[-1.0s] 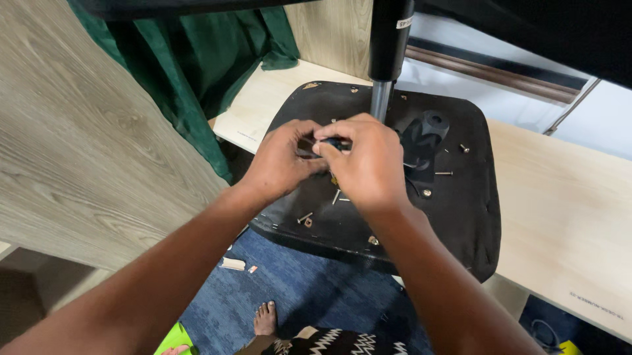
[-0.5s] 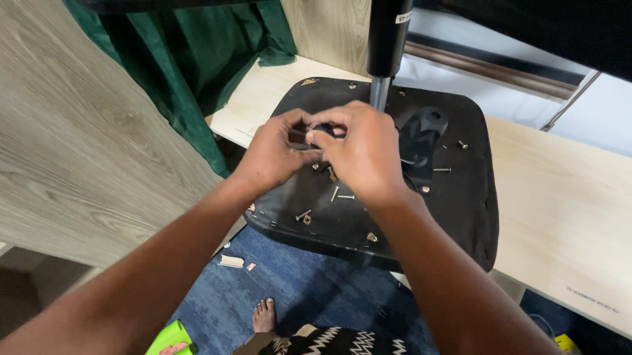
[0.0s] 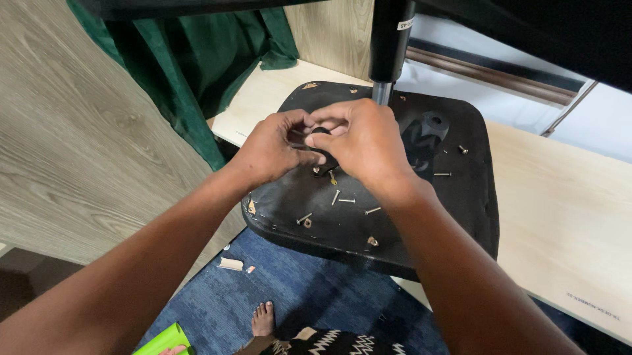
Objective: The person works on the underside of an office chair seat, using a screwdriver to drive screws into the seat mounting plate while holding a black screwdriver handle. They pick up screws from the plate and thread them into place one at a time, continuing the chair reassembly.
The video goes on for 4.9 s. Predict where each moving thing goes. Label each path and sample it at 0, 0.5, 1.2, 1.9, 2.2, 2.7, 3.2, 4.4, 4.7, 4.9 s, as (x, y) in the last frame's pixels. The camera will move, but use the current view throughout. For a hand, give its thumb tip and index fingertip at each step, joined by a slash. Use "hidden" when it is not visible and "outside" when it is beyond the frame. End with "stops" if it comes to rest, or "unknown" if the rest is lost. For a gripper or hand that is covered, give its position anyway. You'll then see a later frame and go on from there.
black-handled screwdriver: (320, 136) (313, 136) (323, 142) (336, 136) (335, 130) (325, 125) (326, 128) (323, 125) (314, 138) (308, 146)
left hand: (319, 163)/(315, 139) (318, 160)/(311, 133) (326, 165)/(320, 121) (332, 152)/(328, 120) (334, 145)/(328, 120) (324, 150)/(318, 128) (327, 153)/(321, 128) (319, 146)/(314, 125) (311, 157)/(305, 134) (308, 165)/(300, 142)
right hand: (314, 141)/(317, 119) (311, 147)/(315, 127) (316, 148)/(316, 118) (333, 141)/(325, 113) (330, 143)/(328, 119) (320, 135)/(323, 116) (325, 135)/(324, 115) (324, 129)/(312, 112) (305, 142)/(302, 124) (301, 154)/(300, 129)

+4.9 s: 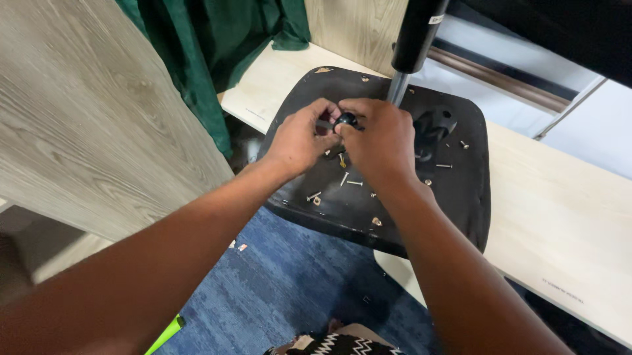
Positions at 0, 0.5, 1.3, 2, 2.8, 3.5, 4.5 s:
black-handled screwdriver: (347, 122) (351, 127) (390, 135) (376, 136) (372, 121) (374, 111) (369, 104)
left hand: (342, 140)/(336, 118) (343, 141)/(342, 123) (375, 156)/(383, 136) (368, 155)/(364, 136) (366, 142)/(377, 121) (365, 118)/(374, 102) (366, 110)/(370, 98)
right hand: (343, 127)/(343, 106) (344, 136)/(345, 106) (382, 143)/(386, 115) (374, 147)/(373, 123) (372, 125)/(371, 105) (371, 103)/(372, 83) (365, 97)/(364, 77)

